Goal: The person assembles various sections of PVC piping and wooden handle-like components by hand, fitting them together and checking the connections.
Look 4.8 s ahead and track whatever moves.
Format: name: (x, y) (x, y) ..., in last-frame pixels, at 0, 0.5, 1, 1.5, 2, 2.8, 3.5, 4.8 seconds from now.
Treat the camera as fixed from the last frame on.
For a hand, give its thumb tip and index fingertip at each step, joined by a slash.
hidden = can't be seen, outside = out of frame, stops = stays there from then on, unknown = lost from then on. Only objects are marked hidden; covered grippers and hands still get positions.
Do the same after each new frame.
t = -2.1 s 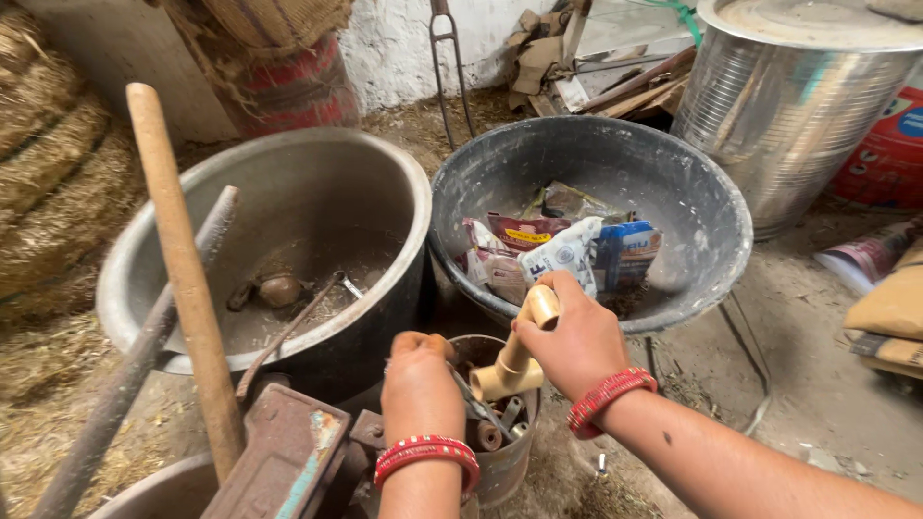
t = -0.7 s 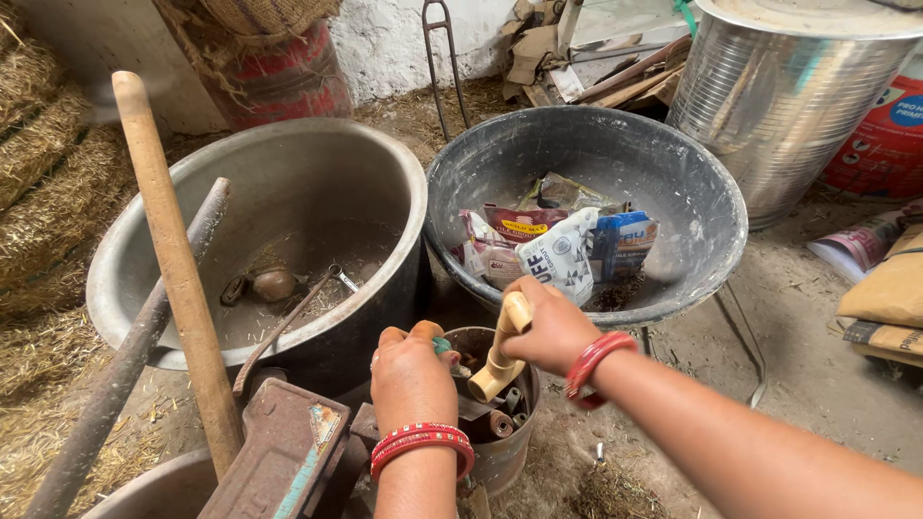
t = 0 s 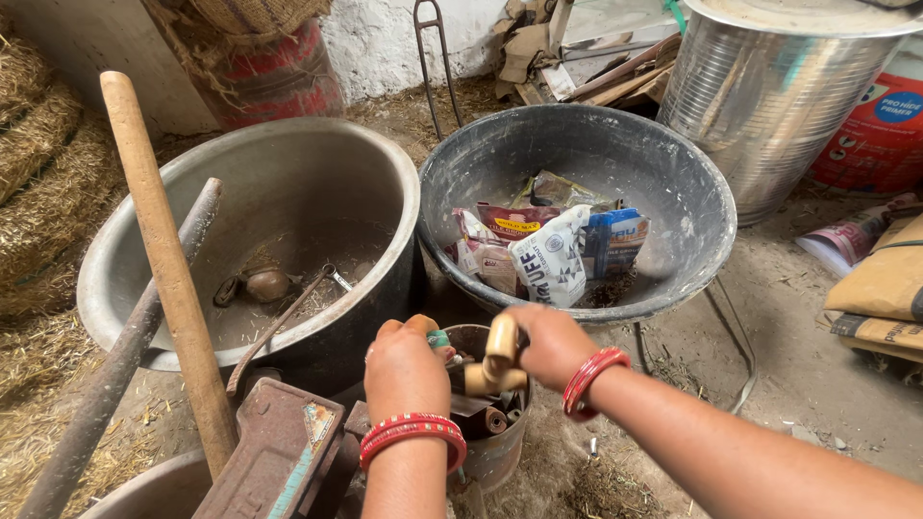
tan PVC pipe with tee and elbow: (498, 360) (503, 372) (499, 375) (503, 367) (504, 361) (515, 340) (515, 340) hidden
teal-handled metal tool: (440, 342) (455, 339) (472, 334) (478, 336) (430, 365) (424, 393) hidden hidden
left hand: (442, 349)/(431, 336) (455, 347)/(454, 317) (476, 336)/(470, 318) (482, 338)/(477, 324) (422, 363)/(418, 348) (557, 359)/(541, 326) outside outside
right hand: (509, 355)/(504, 329) (504, 387)/(498, 320) (522, 373)/(495, 348) (525, 377)/(509, 320) (536, 362)/(533, 311) (583, 376)/(578, 337) outside outside

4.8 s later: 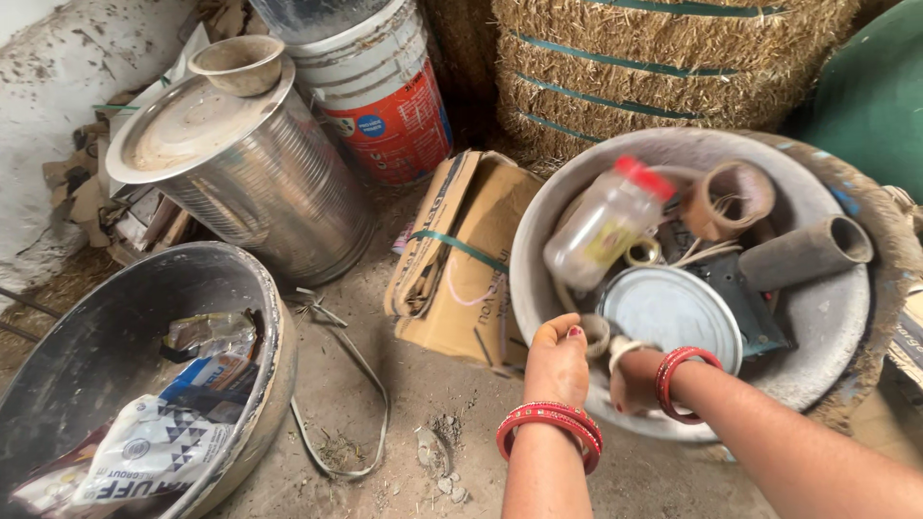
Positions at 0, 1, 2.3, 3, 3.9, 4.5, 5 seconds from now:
curved cream hose: hidden (663, 189) (663, 189) (663, 189) (611, 237) (555, 230) (551, 219)
round pale blue lid: (671, 314) (692, 321) (628, 300) (621, 298) (646, 374) stops
clear jar with red cap: (606, 226) (573, 264) stops
short grey pipe: (805, 252) (805, 252) (715, 297) (695, 284) (725, 397) stops
wide brown tube: (728, 200) (728, 200) (696, 249) (769, 336) stops
black electronic box with cord: (740, 300) (714, 290) (636, 265) (628, 262) (691, 395) stops
left hand: (578, 328)/(579, 320) (656, 338)/(657, 331) (672, 357)/(675, 338) (668, 367)/(674, 347) (587, 247)/(585, 253) (550, 272)/(501, 251) (352, 376)/(360, 341)
right hand: (630, 400)/(636, 394) (742, 286)/(749, 316) (715, 371)/(694, 357) (713, 342)/(688, 328) (658, 279)/(624, 219) (602, 244)/(570, 231) (584, 260)/(583, 228)

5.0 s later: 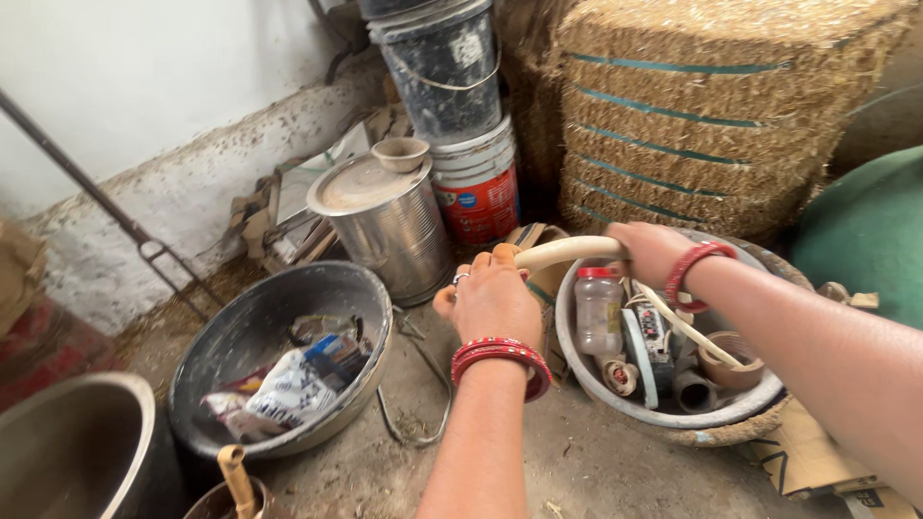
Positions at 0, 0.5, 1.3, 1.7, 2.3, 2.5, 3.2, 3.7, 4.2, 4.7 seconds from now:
tan PVC pipe with tee and elbow: (238, 483) (238, 483) (238, 483) (238, 483) (238, 483) (238, 483) (238, 483) (271, 463) (283, 447) (289, 428)
curved cream hose: (598, 247) (517, 236) (293, 337) (294, 357) (300, 404) (367, 381) (287, 413) (402, 387) (399, 376) (389, 412)
left hand: (517, 279)/(517, 270) (452, 319)/(443, 296) (151, 453)/(137, 422) (123, 513)/(94, 503) (211, 470)/(200, 454) (226, 448)/(222, 435) (243, 432)/(258, 422) (250, 453)/(253, 444) (268, 434)/(267, 410) (275, 436)/(282, 408)
right hand: (614, 267)/(615, 253) (529, 249)/(496, 238) (288, 364)/(295, 341) (295, 377)/(300, 362) (295, 425)/(291, 403) (280, 432)/(270, 410) (279, 435)/(265, 411) (294, 415)/(295, 401) (302, 430)/(295, 419) (294, 429)/(294, 418)

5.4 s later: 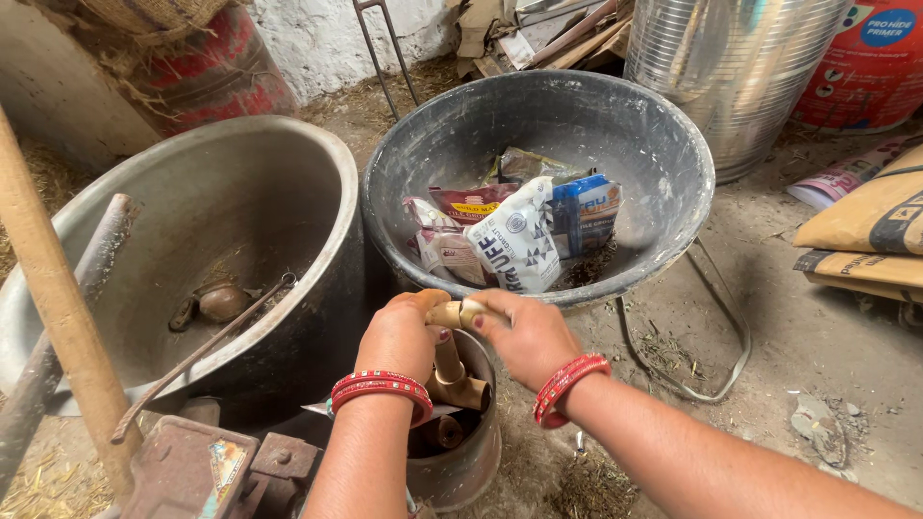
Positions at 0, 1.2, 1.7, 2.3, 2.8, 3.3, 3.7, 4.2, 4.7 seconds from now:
tan PVC pipe with tee and elbow: (448, 358) (436, 368) (436, 367) (435, 371) (433, 370) stops
curved cream hose: (476, 311) (622, 385) (626, 377) (618, 358) (625, 363) (624, 366) (650, 495) (629, 367) (628, 371)
left hand: (441, 333)/(446, 296) (440, 330)/(432, 300) (439, 329)/(433, 300) (434, 335)/(436, 307) (438, 336)/(435, 306) (432, 332)/(438, 312) (437, 334)/(436, 307) (416, 341)/(442, 314) (437, 338)/(445, 313)
right hand: (474, 319)/(472, 299) (457, 321)/(467, 308) (463, 335)/(461, 312) (459, 346)/(458, 310) (469, 338)/(459, 312) (457, 336)/(464, 326) (455, 328)/(449, 305) (452, 338)/(462, 324) (473, 342)/(455, 318)

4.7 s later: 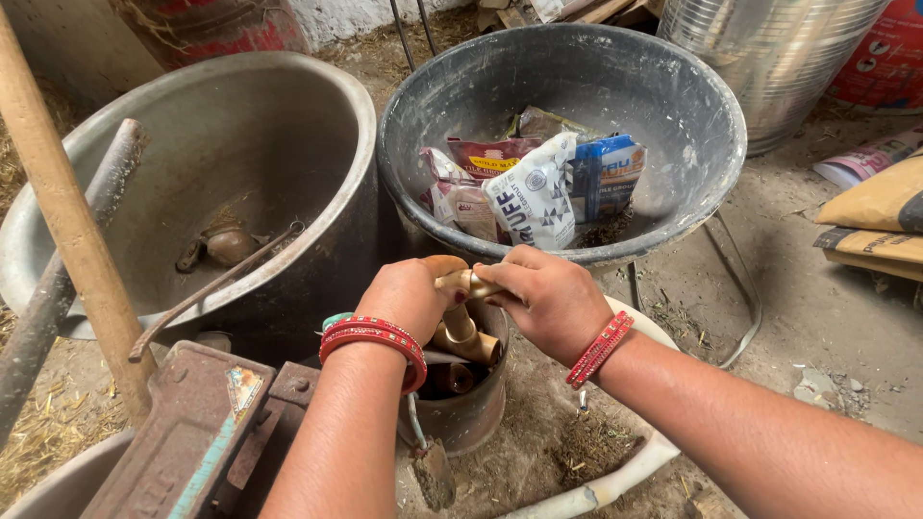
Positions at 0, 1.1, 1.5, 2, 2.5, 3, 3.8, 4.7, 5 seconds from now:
curved cream hose: (656, 334) (649, 332) (665, 364) (644, 396) (684, 413) (655, 293) (657, 293) (693, 314) (521, 302)
left hand: (457, 292)/(465, 269) (445, 299)/(461, 274) (460, 296)/(462, 270) (453, 297)/(457, 273) (463, 305)/(467, 279) (458, 305)/(464, 277) (456, 302)/(461, 277) (460, 307)/(469, 291) (459, 303)/(466, 278)
right hand: (494, 298)/(478, 271) (478, 297)/(473, 277) (521, 270)/(525, 285) (501, 283)/(504, 269) (482, 286)/(500, 308) (485, 296)/(495, 285) (491, 299)/(503, 293) (488, 312)/(499, 306) (504, 334)/(503, 297)

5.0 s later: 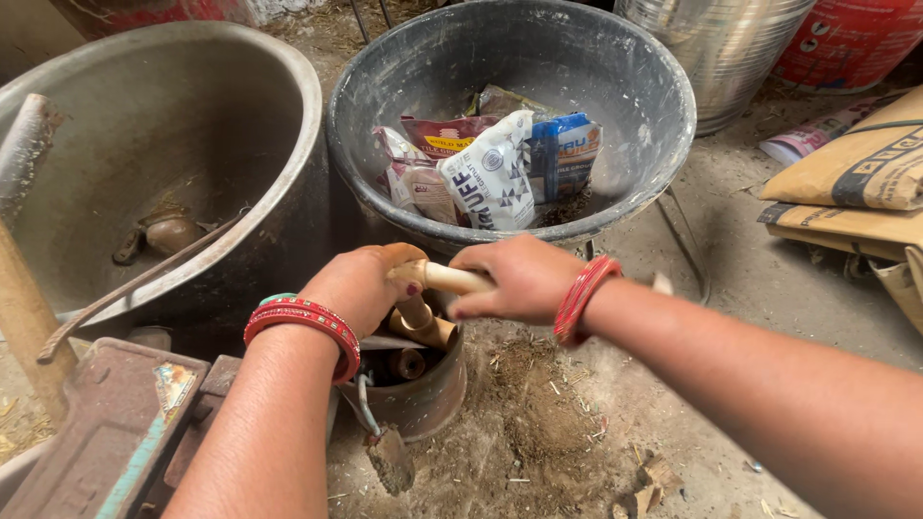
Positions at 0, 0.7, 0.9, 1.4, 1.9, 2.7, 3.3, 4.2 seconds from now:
tan PVC pipe with tee and elbow: (414, 310) (413, 297) (420, 282) (416, 278) (412, 275) (407, 278) (381, 268) hidden
curved cream hose: (476, 283) (512, 252) (504, 233) (520, 242) (535, 215) (558, 121) (561, 103) (380, 265)
left hand: (412, 286)/(421, 260) (376, 273)/(392, 219) (367, 253)/(356, 226) (562, 282)/(542, 244) (537, 180)/(539, 192) (659, 213)/(623, 198) (645, 308)/(604, 290) (408, 286)/(417, 255)
right hand: (458, 315)/(458, 279) (518, 281)/(508, 242) (503, 259)/(503, 222) (493, 236)/(483, 198) (502, 174)/(521, 204) (560, 136)/(563, 125) (582, 150)/(591, 145) (547, 469)/(517, 374)

